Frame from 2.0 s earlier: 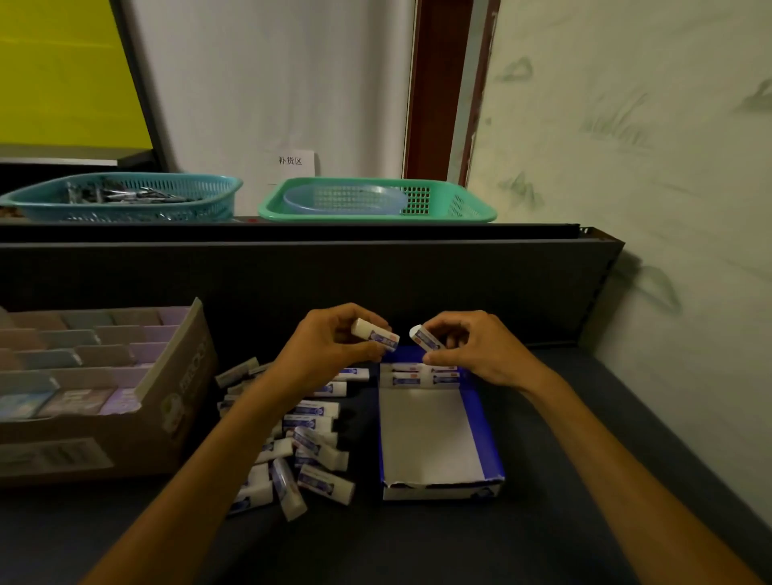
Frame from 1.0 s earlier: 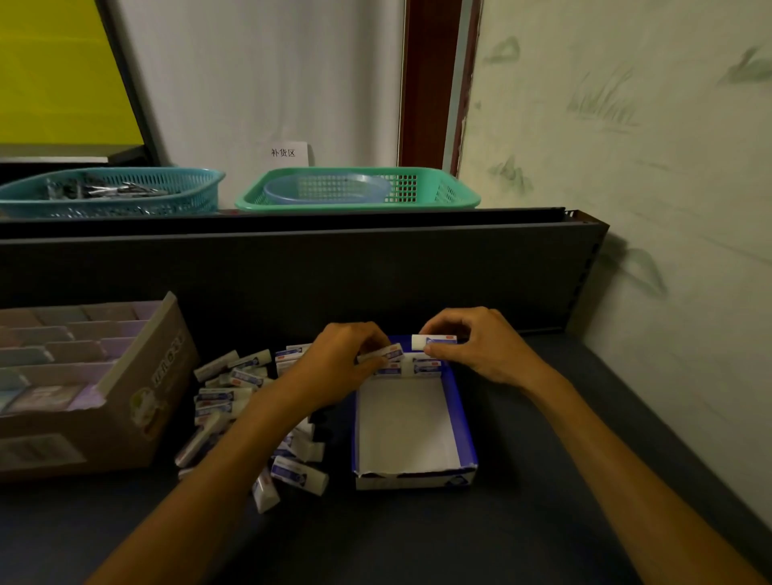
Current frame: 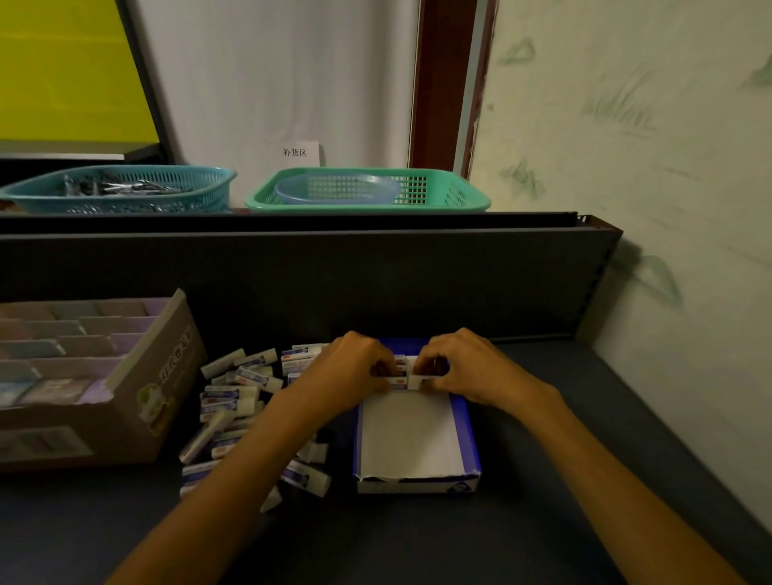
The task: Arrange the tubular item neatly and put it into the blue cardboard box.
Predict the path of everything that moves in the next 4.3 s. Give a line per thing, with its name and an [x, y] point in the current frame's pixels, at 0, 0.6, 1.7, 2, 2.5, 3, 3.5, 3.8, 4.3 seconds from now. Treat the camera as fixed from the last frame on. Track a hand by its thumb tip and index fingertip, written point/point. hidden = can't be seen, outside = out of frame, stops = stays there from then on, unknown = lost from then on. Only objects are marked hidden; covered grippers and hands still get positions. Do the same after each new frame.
white eraser with blue label: hidden hidden hidden hidden [225, 411] [219, 414] [287, 386] [335, 369] [380, 365]
white eraser with blue label: hidden hidden hidden hidden [281, 453] [284, 430] [367, 377] [404, 369] [435, 357]
left hand: [392, 380]/[399, 366] [392, 376]/[398, 366] [298, 400]/[296, 355] [262, 420]/[259, 372] [213, 451]/[229, 411] [214, 431]/[232, 389] [289, 400]/[297, 364] [332, 376]/[347, 352] [383, 374]/[392, 347]
right hand: [421, 384]/[411, 369] [420, 382]/[410, 374] [358, 386]/[350, 349] [321, 402]/[313, 363] [278, 457]/[274, 428] [285, 426]/[283, 405] [381, 375]/[377, 355] [410, 379]/[402, 355] [437, 363]/[439, 343]

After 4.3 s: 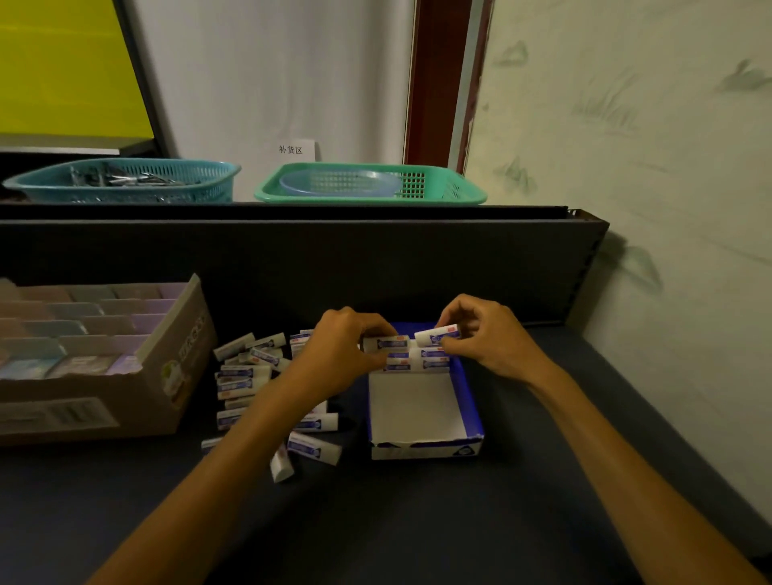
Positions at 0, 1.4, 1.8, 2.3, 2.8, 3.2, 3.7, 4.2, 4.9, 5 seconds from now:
white eraser with blue label: [386, 344] [401, 375] [401, 374] [400, 374] hidden hidden hidden hidden [398, 375] [398, 375]
white eraser with blue label: [438, 335] [434, 374] stops
white eraser with blue label: hidden hidden hidden hidden hidden [262, 421] [263, 420] [259, 405] [349, 358] [364, 359]
white eraser with blue label: hidden hidden hidden hidden hidden [313, 421] [312, 419] [313, 396] [430, 358] [439, 360]
left hand: [389, 352]/[397, 327] [398, 368]/[399, 358] [395, 370]/[397, 363] [400, 369]/[398, 349] [316, 368]/[316, 323] [253, 399]/[258, 358] [258, 421]/[277, 401] [258, 418]/[279, 379] [362, 373]/[369, 348] [375, 370]/[385, 347]
right hand: [439, 343]/[441, 324] [431, 368]/[425, 358] [429, 365]/[421, 357] [426, 370]/[422, 360] [361, 359]/[352, 328] [302, 392]/[296, 363] [308, 422]/[300, 410] [316, 398]/[302, 375] [423, 373]/[422, 348] [433, 373]/[426, 348]

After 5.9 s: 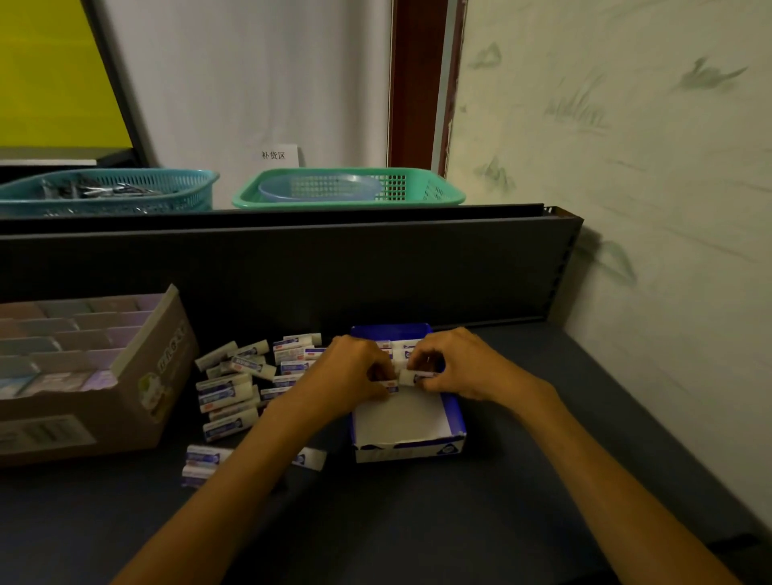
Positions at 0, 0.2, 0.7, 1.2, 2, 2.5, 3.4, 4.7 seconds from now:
white eraser with blue label: [203, 478] [203, 478] [203, 478] [203, 478] [203, 478] [206, 492] [278, 410] [376, 367]
white eraser with blue label: [309, 458] [309, 458] [309, 458] [309, 458] [309, 458] [300, 450] [382, 393] [443, 348]
left hand: [390, 386]/[397, 369] [388, 388]/[396, 370] [385, 382]/[393, 367] [391, 382]/[395, 365] [230, 432]/[233, 376] [208, 496]/[227, 459] [295, 420]/[303, 387] [384, 372]/[391, 343]
right hand: [418, 382]/[407, 363] [416, 387]/[404, 373] [414, 380]/[405, 374] [413, 380]/[406, 370] [283, 413]/[279, 377] [285, 466]/[269, 434] [371, 413]/[373, 371] [442, 359]/[444, 337]

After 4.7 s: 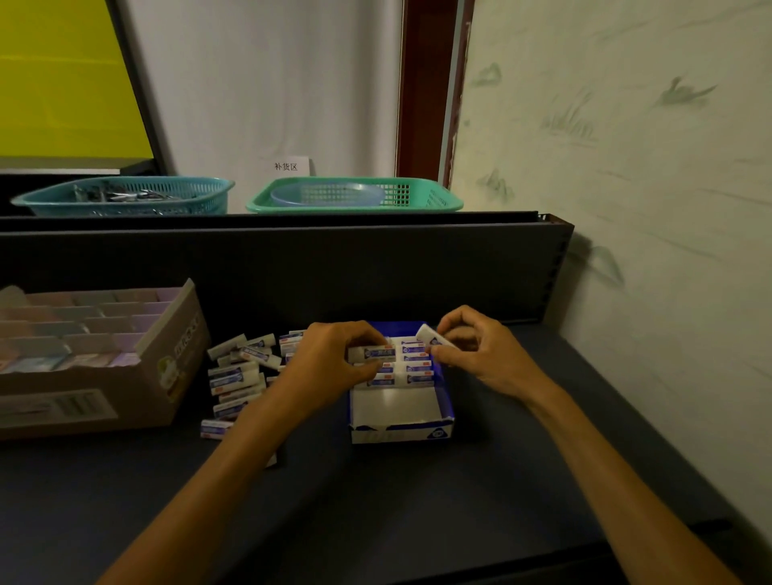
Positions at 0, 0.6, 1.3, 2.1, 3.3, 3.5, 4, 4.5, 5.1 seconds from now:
white eraser with blue label: [372, 353] [379, 380] [383, 388] stops
white eraser with blue label: [435, 340] [408, 370] [414, 387] stops
white eraser with blue label: [218, 429] [218, 429] [218, 429] [218, 429] [218, 429] [213, 435] [219, 439] [262, 389] [346, 366]
white eraser with blue label: [263, 443] [263, 443] [263, 443] [263, 443] [263, 443] [263, 443] [282, 443] [315, 388] [404, 357]
left hand: [380, 360]/[387, 335] [383, 386]/[390, 369] [382, 387]/[387, 369] [383, 384]/[388, 371] [226, 417]/[230, 375] [220, 438]/[233, 401] [225, 441]/[241, 409] [264, 410]/[273, 376] [352, 375]/[364, 351]
right hand: [434, 350]/[436, 331] [412, 376]/[404, 356] [416, 387]/[406, 366] [407, 384]/[405, 377] [258, 400]/[258, 368] [242, 435]/[238, 400] [275, 452]/[266, 413] [311, 399]/[305, 369] [399, 373]/[396, 346]

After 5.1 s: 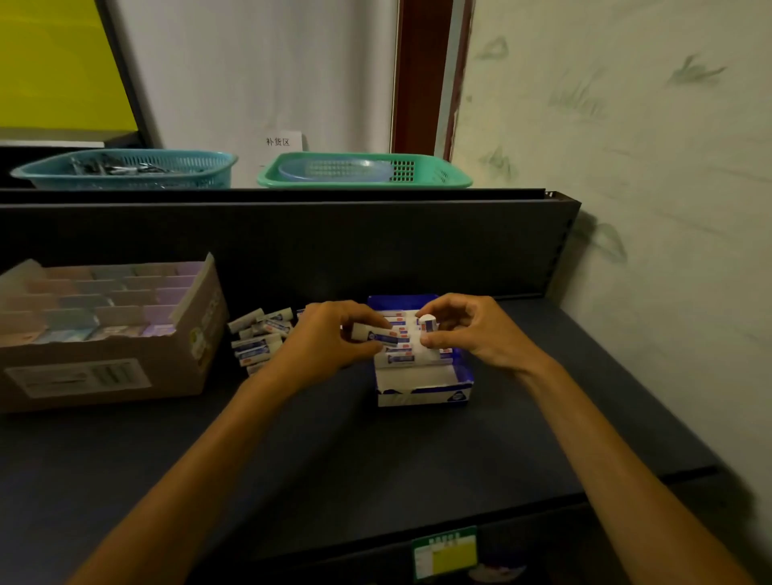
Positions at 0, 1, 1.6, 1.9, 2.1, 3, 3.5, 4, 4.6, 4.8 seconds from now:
white eraser with blue label: [375, 334] [401, 341] [404, 365] [404, 370] [406, 370] [408, 368] [402, 371] stops
white eraser with blue label: [428, 326] [441, 328] [440, 355] [439, 364] stops
white eraser with blue label: hidden hidden hidden hidden hidden hidden hidden [272, 375] [268, 355] [272, 344]
white eraser with blue label: hidden hidden hidden hidden hidden hidden [321, 363] [316, 363] [320, 357] [335, 340]
left hand: [379, 343]/[390, 321] [406, 347]/[413, 324] [407, 364]/[414, 343] [403, 366]/[411, 349] [403, 363]/[410, 349] [404, 362]/[406, 348] [321, 350]/[316, 306] [273, 380]/[277, 349] [264, 368]/[274, 336] [278, 356]/[282, 332]
right hand: [424, 341]/[421, 316] [450, 331]/[439, 315] [443, 357]/[435, 341] [439, 365]/[431, 347] [439, 369]/[431, 350] [435, 363]/[427, 352] [374, 343]/[366, 313] [312, 374]/[301, 348] [313, 364]/[306, 345] [328, 354]/[319, 326]

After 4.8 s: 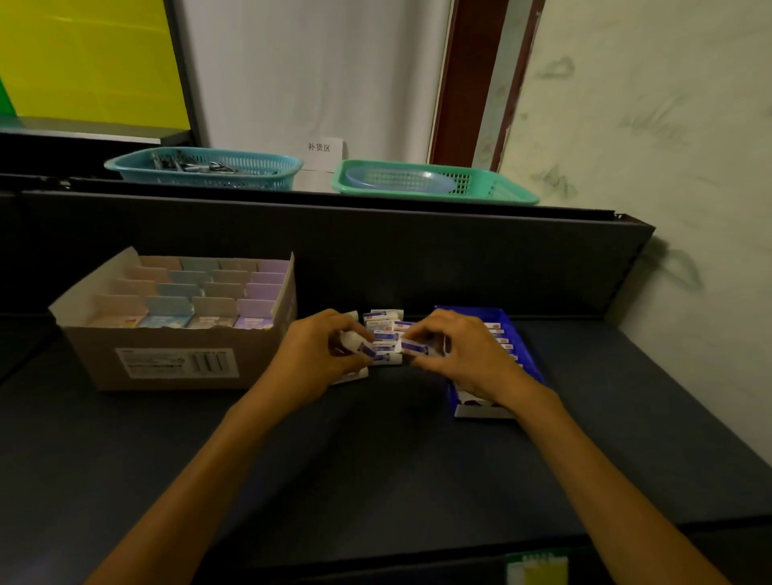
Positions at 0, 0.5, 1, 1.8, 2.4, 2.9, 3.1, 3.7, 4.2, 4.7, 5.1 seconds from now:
white eraser with blue label: [359, 346] [431, 348] [468, 353] [482, 385] [478, 390] stops
white eraser with blue label: [417, 347] [486, 339] [527, 348] [513, 376] [510, 388] [508, 392] [509, 393] [514, 392] [518, 391] [523, 390] hidden
left hand: [365, 359]/[370, 335] [439, 355]/[447, 329] [478, 362]/[486, 338] [487, 388]/[492, 370] [481, 387]/[485, 371] [482, 387]/[484, 372] [481, 386]/[485, 372] [477, 382]/[481, 372] [482, 387]/[484, 377] [422, 344]/[425, 319] [354, 371]/[353, 334]
right hand: [410, 361]/[402, 332] [473, 356]/[479, 328] [519, 357]/[520, 338] [514, 381]/[503, 364] [510, 388]/[496, 368] [506, 391]/[491, 372] [506, 391]/[493, 376] [514, 386]/[499, 377] [514, 383]/[500, 377] [474, 346]/[459, 317] [403, 353]/[387, 326]

